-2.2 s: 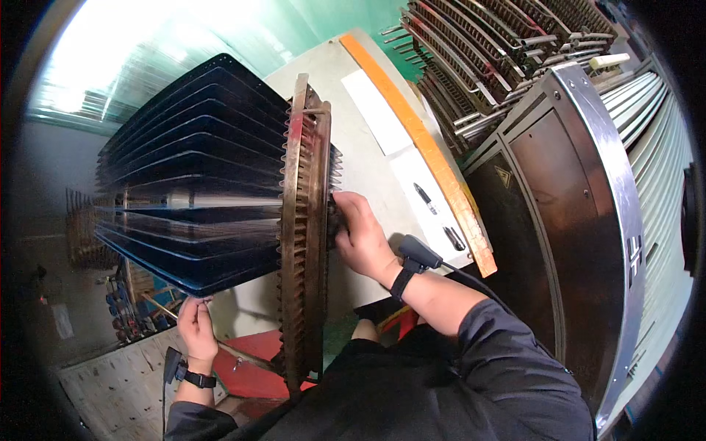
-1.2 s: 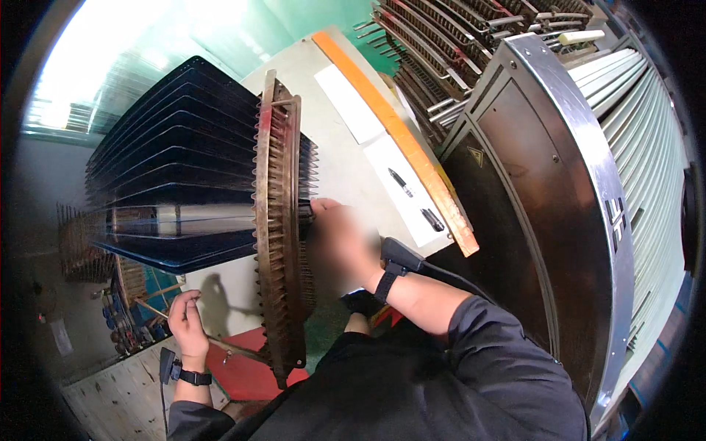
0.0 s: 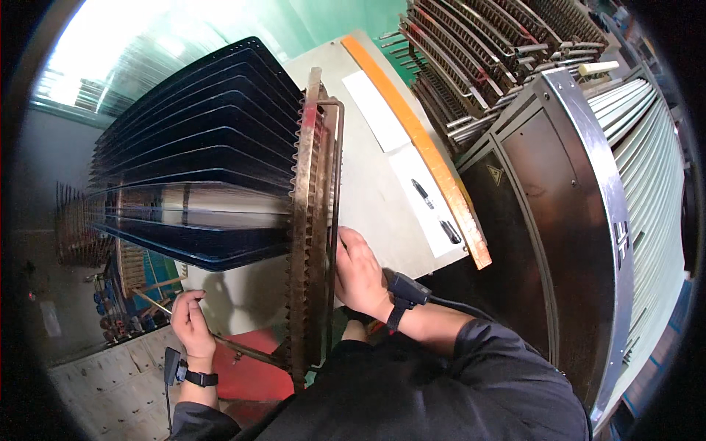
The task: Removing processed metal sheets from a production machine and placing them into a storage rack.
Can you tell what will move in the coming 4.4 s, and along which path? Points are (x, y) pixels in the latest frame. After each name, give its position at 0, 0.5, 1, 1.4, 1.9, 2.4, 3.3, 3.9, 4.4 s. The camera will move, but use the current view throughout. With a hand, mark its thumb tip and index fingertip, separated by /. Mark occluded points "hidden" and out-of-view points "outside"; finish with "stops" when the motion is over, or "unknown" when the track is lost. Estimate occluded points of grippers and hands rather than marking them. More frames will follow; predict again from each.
left hand: (192, 300)/(200, 296) (225, 347)/(213, 318) (266, 330)/(249, 319) (250, 297)/(250, 274) (243, 291)/(246, 270) (237, 285)/(241, 267) (324, 356)/(315, 352) (330, 381)/(328, 373) (197, 278)/(193, 264)
right hand: (343, 268)/(334, 230) (360, 254)/(354, 228) (606, 292)/(635, 248) (603, 286)/(638, 245) (593, 284)/(630, 240) (596, 279)/(630, 234) (621, 266)/(640, 218) (620, 265)/(636, 229) (618, 271)/(637, 237)

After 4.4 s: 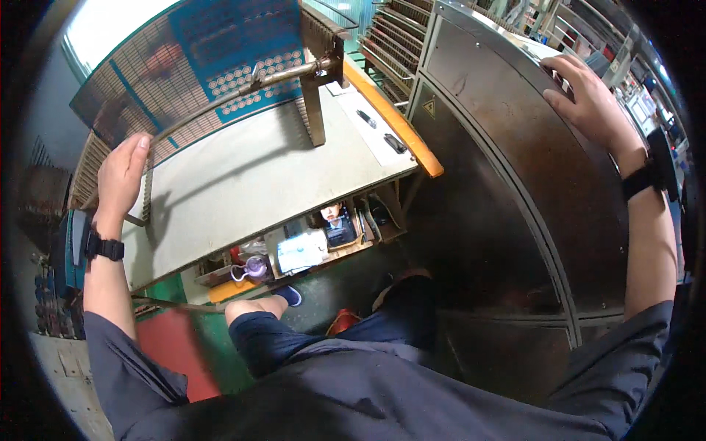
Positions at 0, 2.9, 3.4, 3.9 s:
left hand: (145, 142)/(145, 142) (138, 190)/(131, 189) stops

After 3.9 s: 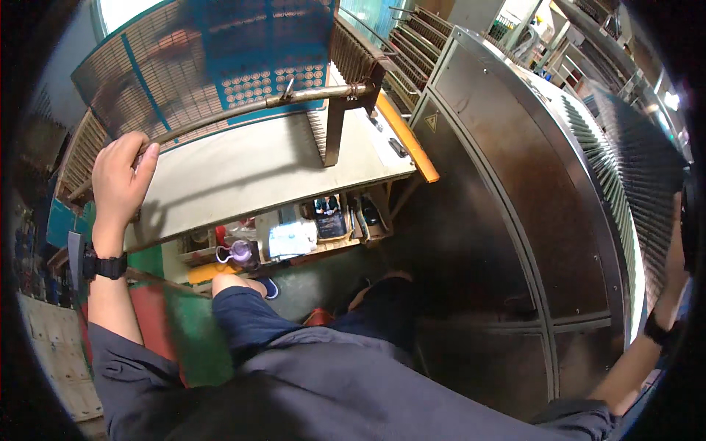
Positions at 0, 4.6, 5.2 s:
bunch of blue and copper patterned sheets: (640, 165) (174, 12) outside
right hand: (678, 218)/(676, 201) outside outside

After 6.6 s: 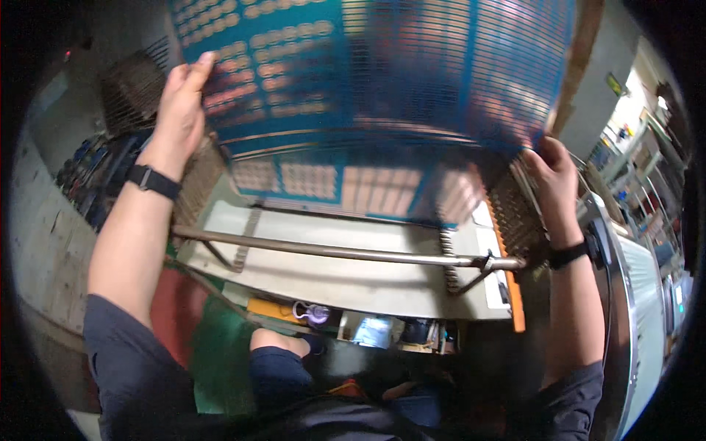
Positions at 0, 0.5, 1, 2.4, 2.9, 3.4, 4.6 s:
bunch of blue and copper patterned sheets: (381, 72) (379, 83) (380, 78) (377, 72) (370, 50) (376, 69) (374, 85)
left hand: (210, 55)/(216, 59) (205, 50)/(211, 54) (197, 53)/(202, 59) (199, 28)/(197, 37) outside (160, 11)/(172, 10) (191, 58)/(189, 63)
right hand: (528, 151)/(534, 137) (526, 150)/(533, 131) (515, 151)/(521, 147) (534, 138)/(535, 136) (575, 77)/(571, 70) (549, 85)/(549, 78) (524, 165)/(529, 157)

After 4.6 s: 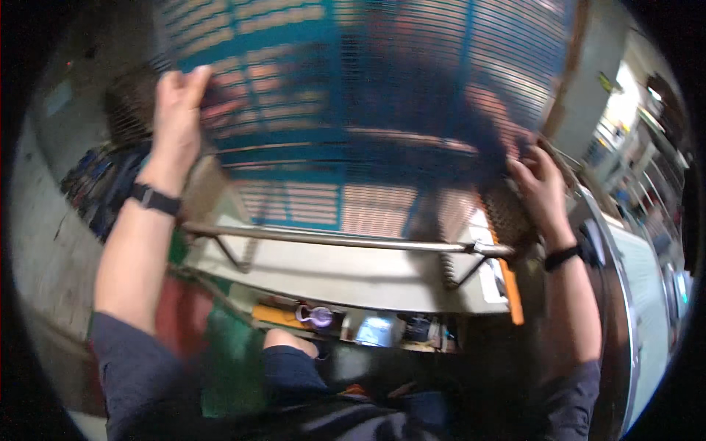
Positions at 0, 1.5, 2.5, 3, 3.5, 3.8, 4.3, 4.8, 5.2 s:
bunch of blue and copper patterned sheets: (370, 94) (368, 95) (358, 157) (366, 164) (368, 164) (395, 171) (371, 161) stops
right hand: (512, 162)/(517, 154) (516, 157)/(513, 160) (517, 148)/(518, 145) (527, 149)/(521, 151) (519, 145)/(518, 152) (533, 152)/(533, 147) (462, 245)/(475, 230) (460, 243)/(467, 235) (459, 241)/(470, 240)

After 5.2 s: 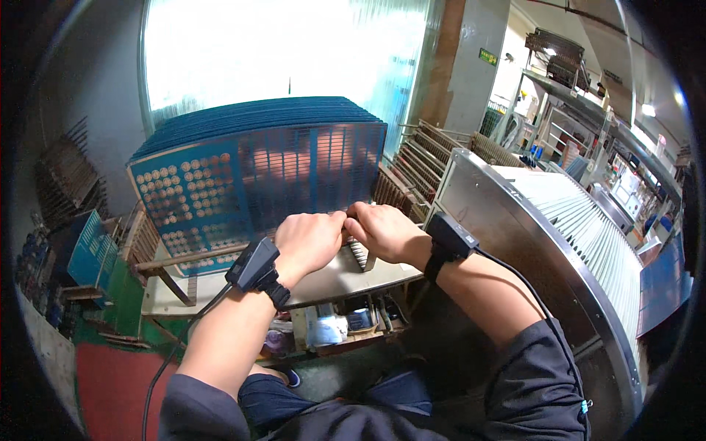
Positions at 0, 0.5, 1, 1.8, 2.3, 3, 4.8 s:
left hand: (339, 229)/(333, 227) (340, 229)/(333, 224) (346, 229)/(329, 229) (368, 224)/(341, 217) (356, 222)/(338, 223) (279, 262)/(270, 230) unknown
right hand: (347, 222)/(359, 221) (351, 222)/(354, 216) (355, 217)/(357, 210) (493, 181)/(494, 163) (497, 196)/(502, 169) (495, 193)/(503, 168) unknown

